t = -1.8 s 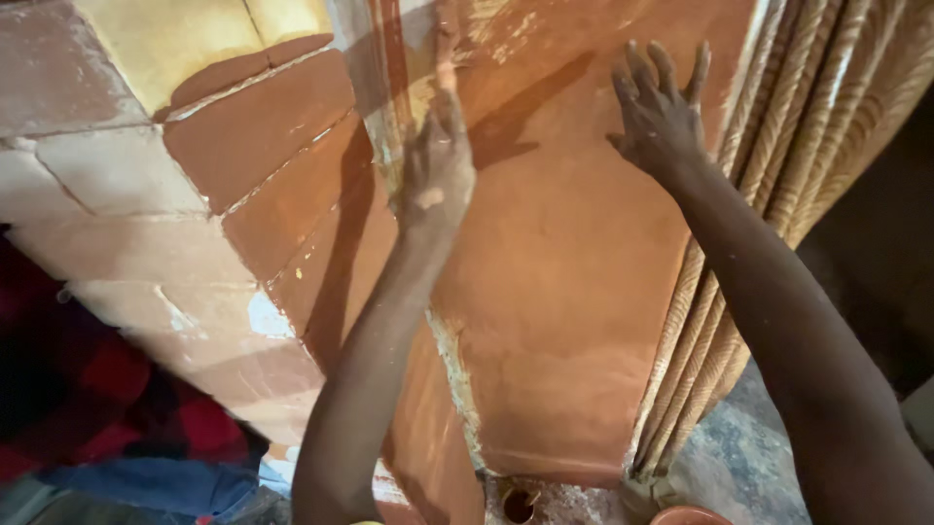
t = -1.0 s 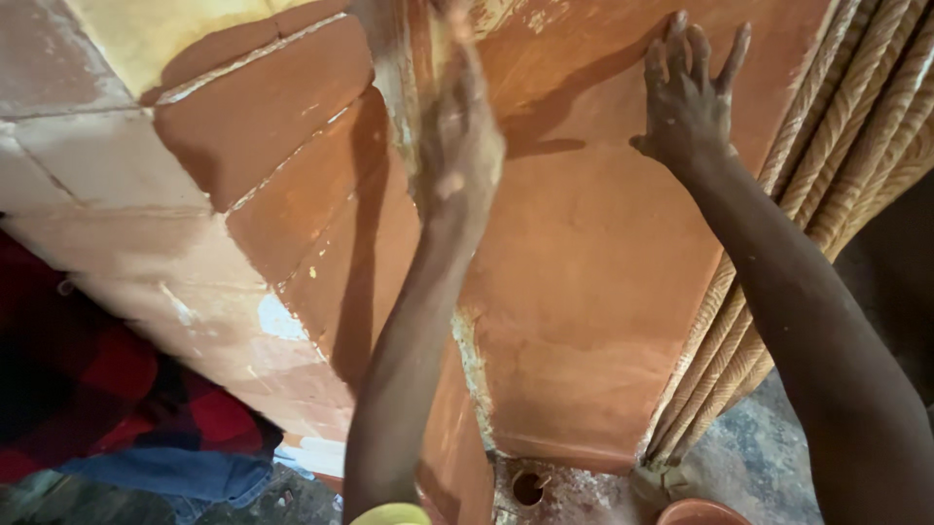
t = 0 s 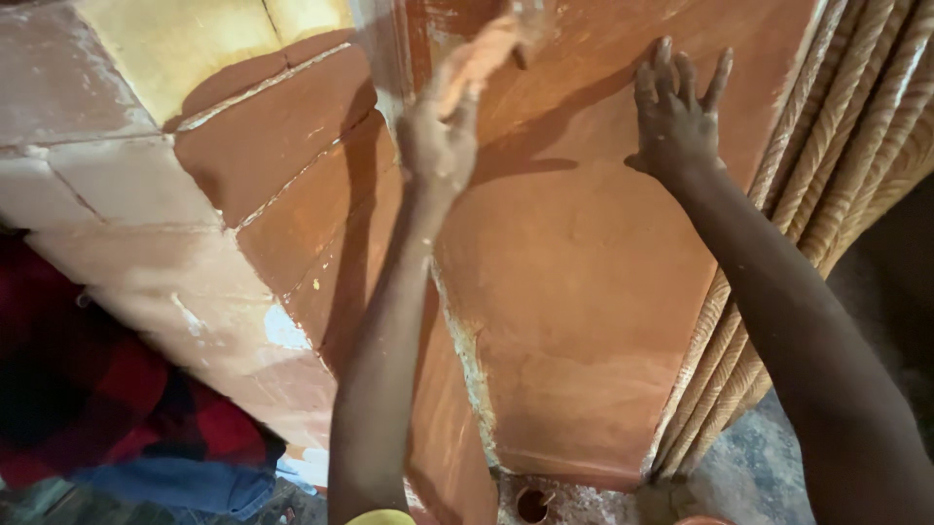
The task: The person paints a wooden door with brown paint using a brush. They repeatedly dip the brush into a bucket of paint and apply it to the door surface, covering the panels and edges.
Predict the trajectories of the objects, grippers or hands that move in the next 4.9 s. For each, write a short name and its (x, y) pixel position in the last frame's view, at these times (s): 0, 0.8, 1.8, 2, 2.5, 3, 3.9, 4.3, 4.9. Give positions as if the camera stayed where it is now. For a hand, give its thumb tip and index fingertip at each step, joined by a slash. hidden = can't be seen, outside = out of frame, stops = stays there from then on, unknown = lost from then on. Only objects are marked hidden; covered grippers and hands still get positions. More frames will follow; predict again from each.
wide paintbrush: (493, 44) (492, 8) hidden hidden (427, 4) (595, 4) (657, 18) (838, 11) hidden
left hand: (468, 98)/(462, 62) (474, 28)/outside (462, 78)/(429, 13) (542, 14)/outside (435, 41)/(421, 2) (586, 6)/outside (641, 28)/(633, 7) (545, 47)/(533, 14) (527, 57)/(513, 24)
right hand: (630, 164)/(646, 64) (637, 171)/(648, 67) (641, 156)/(669, 76) (640, 159)/(665, 83) (651, 165)/(681, 94) (625, 161)/(652, 90) (635, 40)/(658, 17) (799, 4)/outside (779, 13)/outside

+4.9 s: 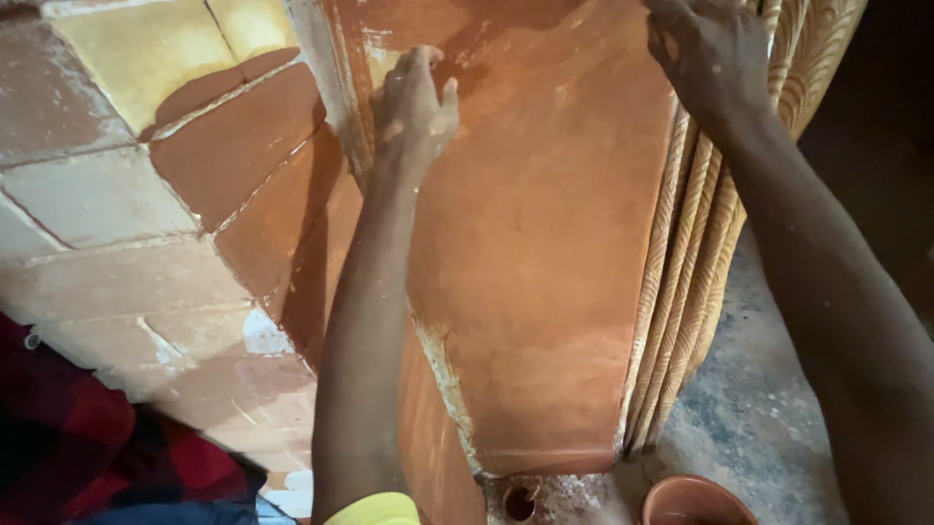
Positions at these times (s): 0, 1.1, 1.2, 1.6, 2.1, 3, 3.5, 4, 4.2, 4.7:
wide paintbrush: hidden (558, 17) (585, 7) (585, 101) (610, 52) (598, 184) (654, 285) (626, 356) (630, 355) (664, 433)
left hand: (453, 84)/(435, 57) (502, 92)/(491, 63) (497, 100)/(484, 74) (462, 150)/(449, 129) (489, 174)/(478, 148) (510, 231)/(498, 219) (555, 320)/(547, 328) (578, 411)/(571, 400) (577, 435)/(570, 428) (584, 439)/(565, 423)
right hand: (656, 23)/outside (576, 49)/(592, 15) (600, 42)/(611, 8) (614, 151)/(607, 112) (621, 67)/(610, 30) (636, 221)/(603, 200) (683, 338)/(658, 316) (641, 407)/(630, 387) (647, 402)/(639, 386) (687, 451)/(685, 441)

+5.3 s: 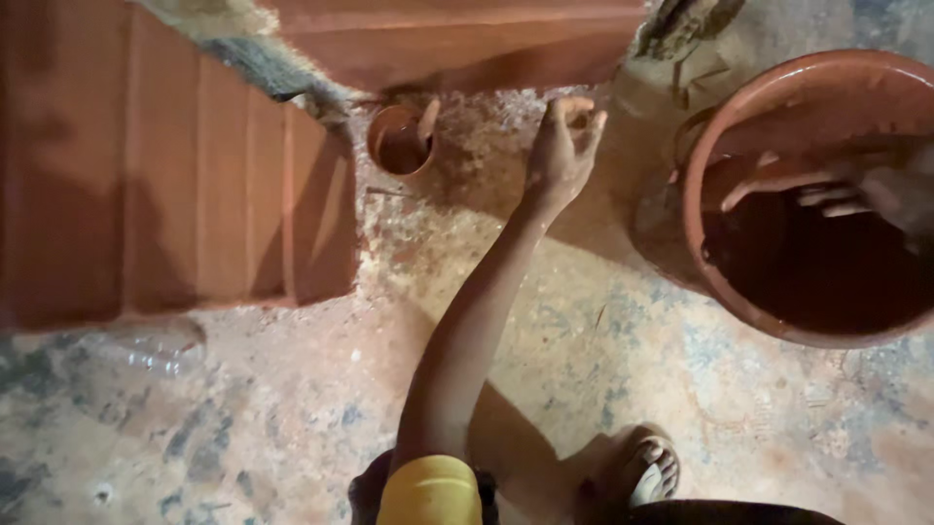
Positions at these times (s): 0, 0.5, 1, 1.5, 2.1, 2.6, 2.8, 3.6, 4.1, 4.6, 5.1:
wide paintbrush: (781, 175) (880, 157) (930, 6) (639, 37) outside outside outside outside outside outside outside
left hand: (602, 117)/(581, 104) (546, 94)/(546, 112) (781, 160)/(766, 177) (649, 61)/(673, 83) (623, 11)/(642, 33) outside outside outside (538, 25)/outside (425, 6)/outside outside
right hand: (835, 166)/(805, 167) (816, 134)/(797, 131) (916, 24)/(878, 13) (655, 130)/(674, 74) (642, 63)/(656, 25) (582, 52)/(581, 27) (576, 58)/(574, 40) (595, 73)/(591, 60) (626, 102)/(619, 64) (615, 100)/(606, 61) (607, 113)/(599, 76)

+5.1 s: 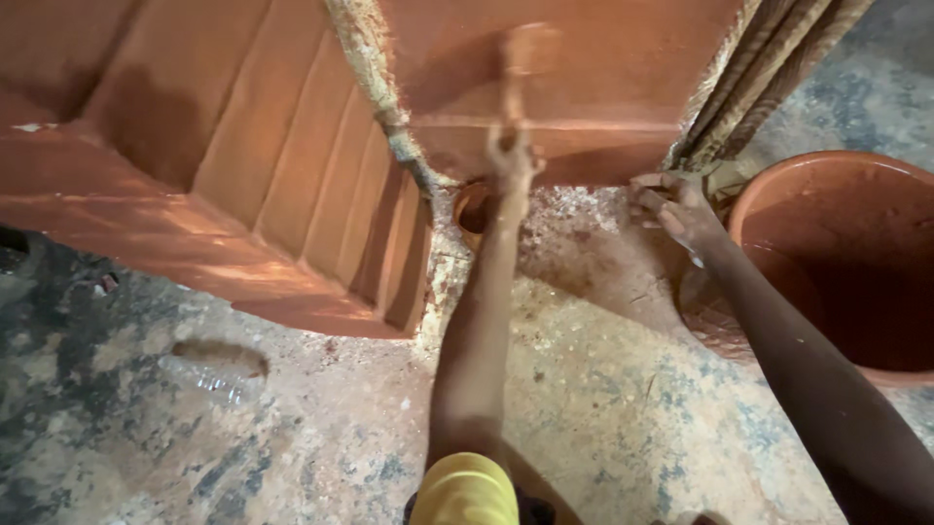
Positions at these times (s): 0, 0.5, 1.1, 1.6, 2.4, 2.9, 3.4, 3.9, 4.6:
wide paintbrush: (515, 85) (590, 82) (654, 130) (759, 28) (731, 39) (657, 166) (637, 155) (631, 157) (610, 161)
left hand: (525, 120)/(502, 117) (595, 127)/(571, 111) (634, 152)/(630, 133) (595, 142)/(581, 127) (572, 145)/(557, 133) (461, 140)/(475, 145) (497, 174)/(492, 173) (517, 229)/(442, 181) (512, 226)/(444, 190)
right hand: (654, 203)/(641, 183) (646, 164)/(638, 177) (654, 156)/(648, 165) (764, 74)/(750, 78) (741, 94)/(727, 87) (659, 173)/(659, 193) (630, 175)/(637, 183) (626, 187)/(635, 191) (599, 205)/(613, 200)

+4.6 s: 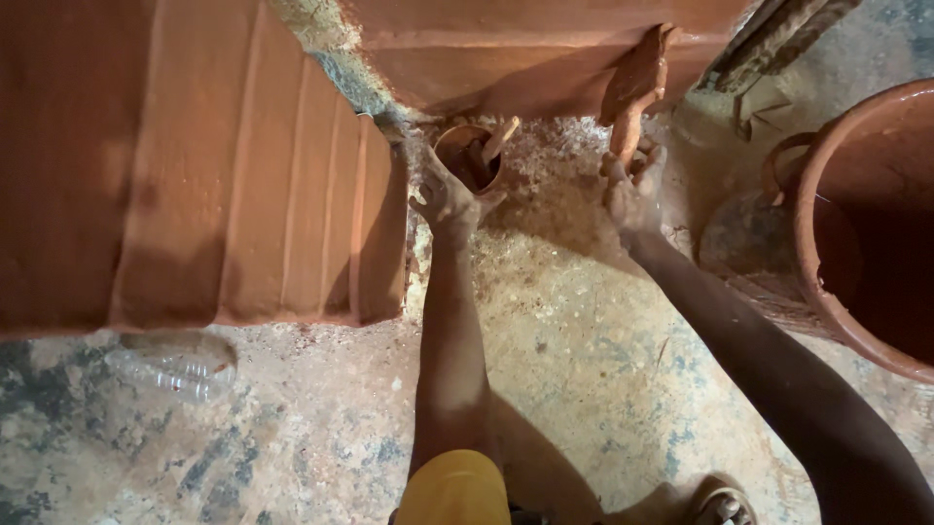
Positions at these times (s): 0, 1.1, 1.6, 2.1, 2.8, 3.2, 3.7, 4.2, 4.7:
wide paintbrush: (633, 102) (635, 119) (628, 124) (636, 142) (653, 119) (630, 99) (677, 82) (732, 92) (557, 119)
small paint cup with a little brush in it: (470, 160) (482, 172) (490, 290) (341, 399) (297, 420) stops
left hand: (507, 186)/(423, 145) (511, 181)/(431, 134) (516, 300)/(451, 225) (351, 434)/(317, 362) (477, 310)/(454, 289) (567, 95)/(569, 98) (517, 108)/(482, 94) (492, 110)/(493, 114) (570, 132)/(557, 126)
right hand: (616, 161)/(633, 152) (634, 180)/(650, 166) (631, 175)/(643, 162) (641, 195)/(654, 180) (645, 175)/(660, 165) (634, 170)/(639, 147) (647, 152)/(671, 127) (672, 149)/(702, 132) (537, 206)/(552, 154)

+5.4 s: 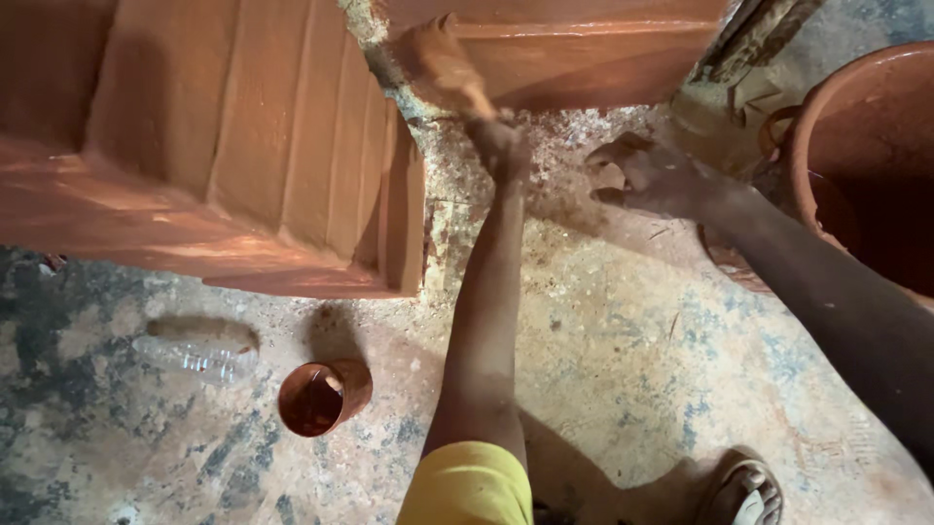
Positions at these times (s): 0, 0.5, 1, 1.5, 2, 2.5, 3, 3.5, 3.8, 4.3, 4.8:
wide paintbrush: (458, 76) (427, 68) (522, 73) (544, 66) (418, 67) (424, 71) (579, 73) (466, 76) (537, 72) (493, 72) (699, 79)
left hand: (509, 106)/(487, 110) (453, 111)/(443, 117) (487, 104)/(479, 103) (520, 102)/(513, 97) (449, 108)/(457, 107) (459, 115)/(437, 85) (531, 121)/(515, 83) (507, 127)/(478, 97) (518, 130)/(499, 90) (512, 126)/(494, 87) (660, 143)/(657, 128)
right hand: (590, 199)/(590, 167) (625, 179)/(628, 149) (643, 174)/(641, 159) (656, 168)/(673, 164) (679, 171)/(678, 149) (662, 174)/(652, 155) (650, 164)/(673, 169) (650, 182)/(658, 162) (628, 181)/(654, 176) (617, 182)/(624, 155) (668, 117)/(670, 123)

